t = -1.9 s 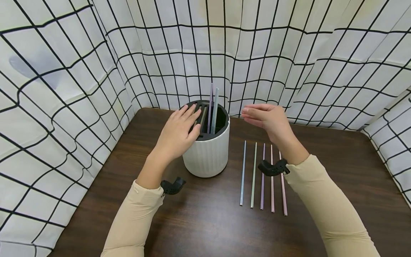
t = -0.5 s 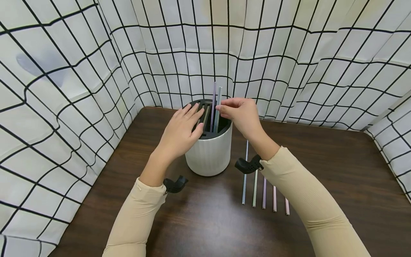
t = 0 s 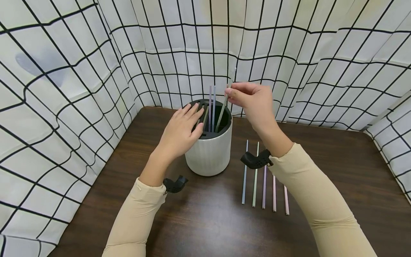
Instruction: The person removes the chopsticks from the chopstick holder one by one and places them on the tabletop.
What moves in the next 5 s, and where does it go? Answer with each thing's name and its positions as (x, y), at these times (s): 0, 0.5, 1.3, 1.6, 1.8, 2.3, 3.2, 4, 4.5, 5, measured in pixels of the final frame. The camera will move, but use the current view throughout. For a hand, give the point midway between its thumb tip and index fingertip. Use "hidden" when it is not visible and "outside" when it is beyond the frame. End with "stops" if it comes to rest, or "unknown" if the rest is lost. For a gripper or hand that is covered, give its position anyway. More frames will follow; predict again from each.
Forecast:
pale green chopstick: (225, 101) (264, 83) (309, 141) (312, 158) (308, 166) (301, 178) (296, 180) (301, 205) stops
right hand: (219, 89) (269, 65) (310, 112) (305, 131) (298, 140) (285, 152) (285, 148) (256, 115) (235, 103) (212, 103)

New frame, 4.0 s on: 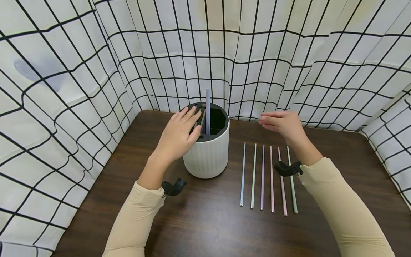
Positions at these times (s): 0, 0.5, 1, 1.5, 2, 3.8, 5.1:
light blue chopstick: (209, 112) (209, 112) (209, 112) (209, 112) (225, 95) (308, 167) (303, 183)
right hand: (252, 117) (231, 106) (208, 106) (200, 108) (221, 80) (296, 141) (287, 151)

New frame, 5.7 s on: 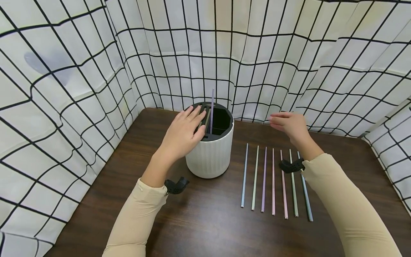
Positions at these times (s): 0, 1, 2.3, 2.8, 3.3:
light purple chopstick: (212, 111) (212, 111) (288, 82) (324, 133) (328, 172)
right hand: (262, 116) (210, 104) (296, 61) (332, 108) (321, 142)

